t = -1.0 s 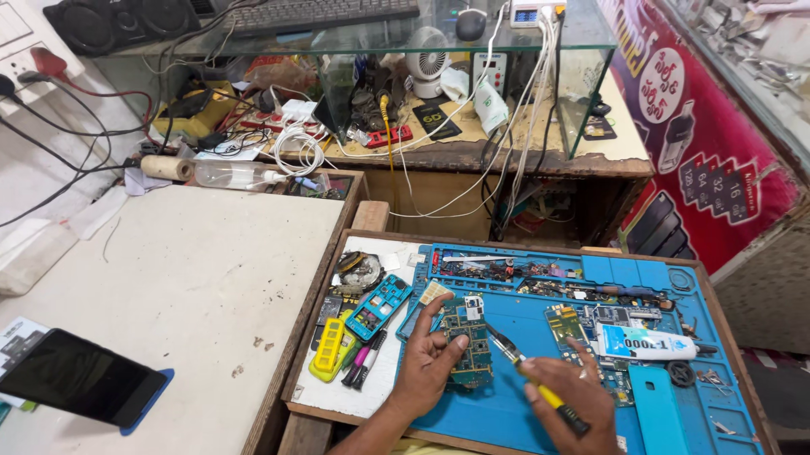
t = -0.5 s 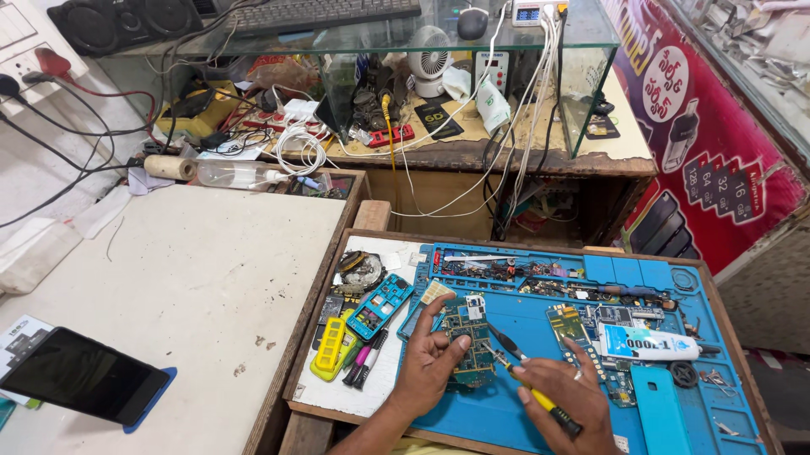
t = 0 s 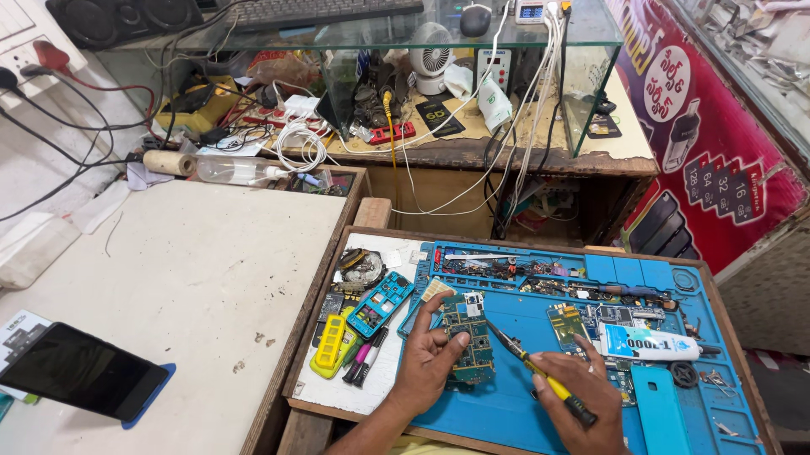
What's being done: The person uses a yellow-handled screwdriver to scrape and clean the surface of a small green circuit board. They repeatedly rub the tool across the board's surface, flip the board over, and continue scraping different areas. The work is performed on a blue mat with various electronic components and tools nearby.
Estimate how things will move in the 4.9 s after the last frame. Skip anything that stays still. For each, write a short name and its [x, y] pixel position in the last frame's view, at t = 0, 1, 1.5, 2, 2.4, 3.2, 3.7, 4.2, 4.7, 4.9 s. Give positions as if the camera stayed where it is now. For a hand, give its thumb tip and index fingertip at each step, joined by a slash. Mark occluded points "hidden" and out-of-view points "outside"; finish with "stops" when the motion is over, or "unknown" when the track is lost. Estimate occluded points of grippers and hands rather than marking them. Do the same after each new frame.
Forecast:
small green circuit board: [468, 339] [474, 354] [479, 360] [486, 358] [490, 364] [496, 369] [511, 349] stops
yellow-handled screwdriver: [553, 383] [542, 374] [534, 375] [541, 371] [547, 371] [552, 368] [566, 373] stops
left hand: [463, 336]/[449, 294] [473, 353]/[459, 327] [477, 357]/[472, 325] [480, 365]/[464, 327] [481, 398]/[478, 339] [481, 393]/[484, 353] [475, 359]/[481, 357] [472, 352]/[481, 356] stops
right hand: [539, 382]/[534, 360] [514, 394]/[523, 354] [508, 405]/[520, 352] [511, 404]/[525, 351] [523, 398]/[531, 350] [533, 389]/[537, 357] [549, 368]/[540, 370] [541, 375]/[546, 377] stops

